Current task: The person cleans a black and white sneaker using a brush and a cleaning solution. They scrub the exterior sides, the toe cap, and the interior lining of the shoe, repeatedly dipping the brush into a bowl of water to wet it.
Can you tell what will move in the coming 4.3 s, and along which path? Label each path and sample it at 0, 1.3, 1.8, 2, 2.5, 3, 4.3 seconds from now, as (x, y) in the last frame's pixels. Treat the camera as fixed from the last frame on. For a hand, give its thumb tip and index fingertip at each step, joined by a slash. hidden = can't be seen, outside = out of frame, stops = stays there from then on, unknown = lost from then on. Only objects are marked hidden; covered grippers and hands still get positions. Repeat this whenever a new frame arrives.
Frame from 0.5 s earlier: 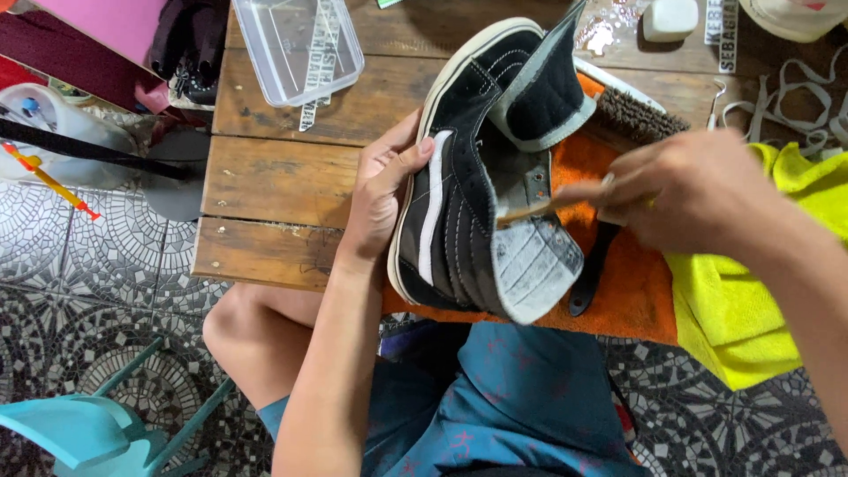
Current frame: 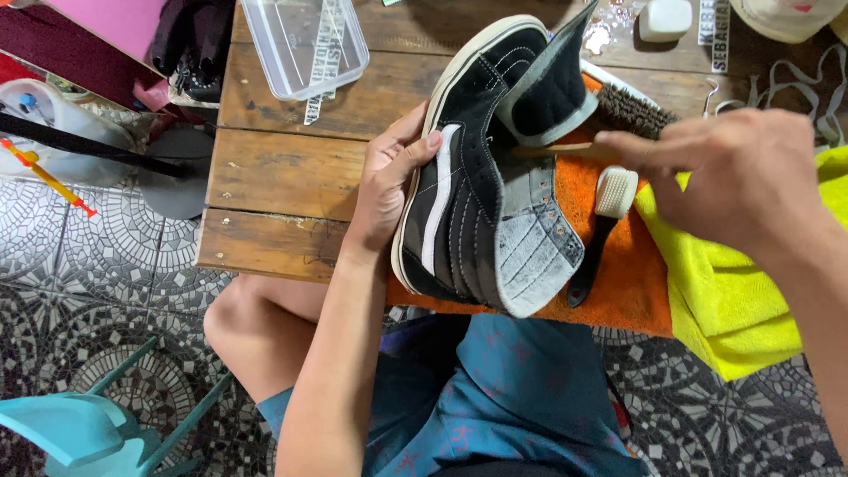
black and white high-top sneaker: (488, 172) (503, 193) (436, 134) (289, 114) (306, 127) (355, 135) (276, 139)
wooden toothbrush: (572, 147) (736, 151) (681, 170) (647, 173) (593, 152) hidden hidden
left hand: (438, 135)/(453, 92) (519, 216)/(462, 221) (401, 192)/(407, 145) (289, 214)/(345, 133) (294, 248)/(340, 155) (318, 251)/(379, 166) (259, 243)/(280, 147)
right hand: (650, 154)/(600, 143) (727, 196)/(751, 158) (687, 202)/(696, 177) (661, 201)/(662, 203) (620, 183)/(612, 168) (458, 186)/(478, 222) (327, 298)/(271, 293)

